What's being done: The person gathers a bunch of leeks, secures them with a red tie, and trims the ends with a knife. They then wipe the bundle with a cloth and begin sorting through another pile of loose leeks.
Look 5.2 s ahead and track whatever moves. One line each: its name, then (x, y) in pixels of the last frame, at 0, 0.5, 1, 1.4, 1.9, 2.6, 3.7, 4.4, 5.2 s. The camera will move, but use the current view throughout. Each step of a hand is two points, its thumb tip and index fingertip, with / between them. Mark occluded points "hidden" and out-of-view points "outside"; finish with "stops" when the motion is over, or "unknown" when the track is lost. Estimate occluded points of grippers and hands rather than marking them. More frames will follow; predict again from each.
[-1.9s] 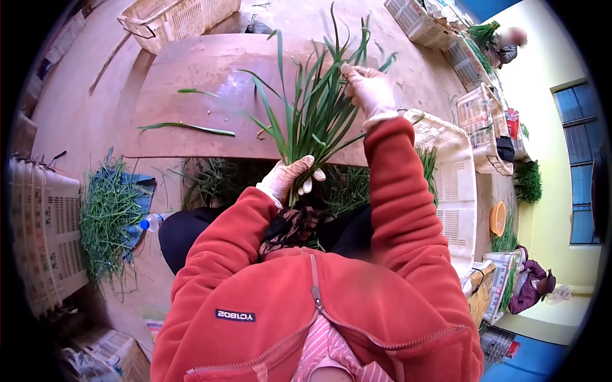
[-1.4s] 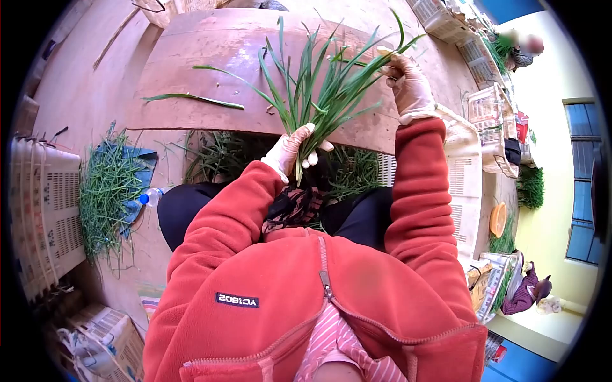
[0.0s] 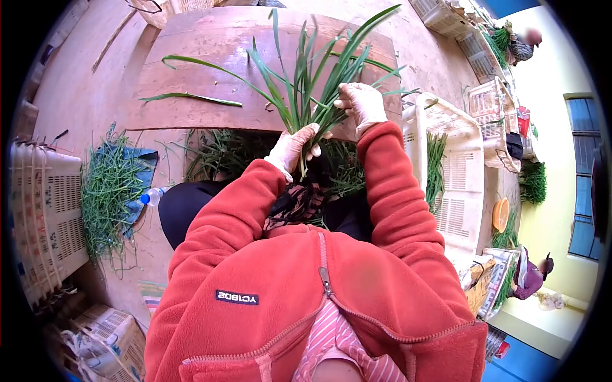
bunch of green leeks: (308, 97) (303, 102) (296, 100) (289, 100) (300, 102) (371, 55) (210, 102) (219, 102) (250, 65)
left hand: (316, 124)/(323, 131) (312, 125)/(325, 128) (306, 122)/(317, 124) (297, 123)/(310, 127) (311, 128)/(324, 127) (242, 122)/(238, 90) (163, 80)/(181, 64) (186, 69)/(196, 75) (249, 73)/(275, 75)
right hand: (342, 85)/(341, 88) (344, 85)/(346, 79) (212, 29)/outside (296, 113)/(299, 108) (393, 158)/(404, 146) (332, 68)/(340, 44) (322, 113)/(317, 93) (354, 136)/(355, 118) (301, 133)/(301, 126)

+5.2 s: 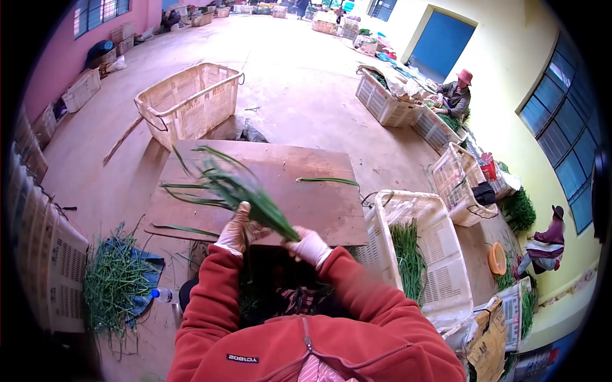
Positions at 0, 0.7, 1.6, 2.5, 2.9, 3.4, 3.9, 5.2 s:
bunch of green leeks: (244, 196) (241, 212) (249, 222) (262, 216) (245, 209) (261, 212) (265, 219) (248, 221)
left hand: (244, 203)/(260, 203) (268, 223)/(271, 224) (262, 220)/(265, 223) (276, 223)/(283, 220) (261, 214)/(265, 211) (279, 228)/(274, 219) (257, 219)/(276, 218) (264, 218)/(265, 213)
right hand: (283, 243)/(282, 238) (275, 250)/(275, 230) (276, 253)/(274, 244) (287, 242)/(284, 237) (325, 256)/(323, 251) (294, 225)/(292, 216) (258, 200)/(260, 198) (293, 258)/(293, 259)

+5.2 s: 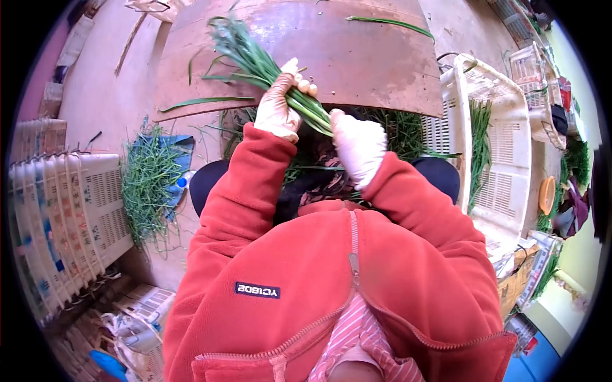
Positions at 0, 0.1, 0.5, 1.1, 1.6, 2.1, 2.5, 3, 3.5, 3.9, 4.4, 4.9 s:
bunch of green leeks: (268, 74) (250, 72) (236, 62) (237, 67) (238, 57) (221, 63) (220, 70) (260, 64) (271, 68) (280, 70) (266, 67) (261, 65)
left hand: (291, 67)/(297, 60) (262, 58)/(275, 43) (245, 57)/(261, 34) (244, 65)/(256, 43) (279, 60)/(288, 29) (245, 53)/(249, 24) (224, 53)/(233, 33) (278, 57)/(291, 35) (292, 63)/(300, 48) (306, 71)/(314, 59) (290, 64)/(296, 49) (277, 61)/(284, 46)
right hand: (339, 127)/(339, 127) (356, 131)/(361, 134) (325, 112)/(326, 104) (360, 99)/(353, 92) (317, 87)/(321, 85) (391, 108)/(397, 88) (391, 103)/(392, 99) (349, 95)/(336, 82) (359, 88)/(346, 95) (344, 96)/(344, 93) (342, 93)/(336, 81) (358, 93)/(354, 78)

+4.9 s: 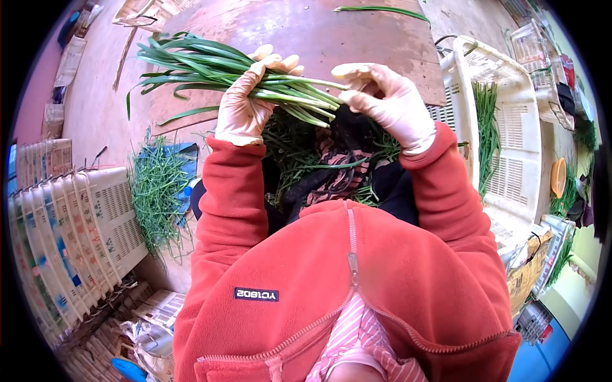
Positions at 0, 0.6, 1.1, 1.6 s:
right hand: (345, 92)/(341, 76) (334, 91)/(328, 75) (383, 101)/(370, 100) (313, 99)/(314, 87)

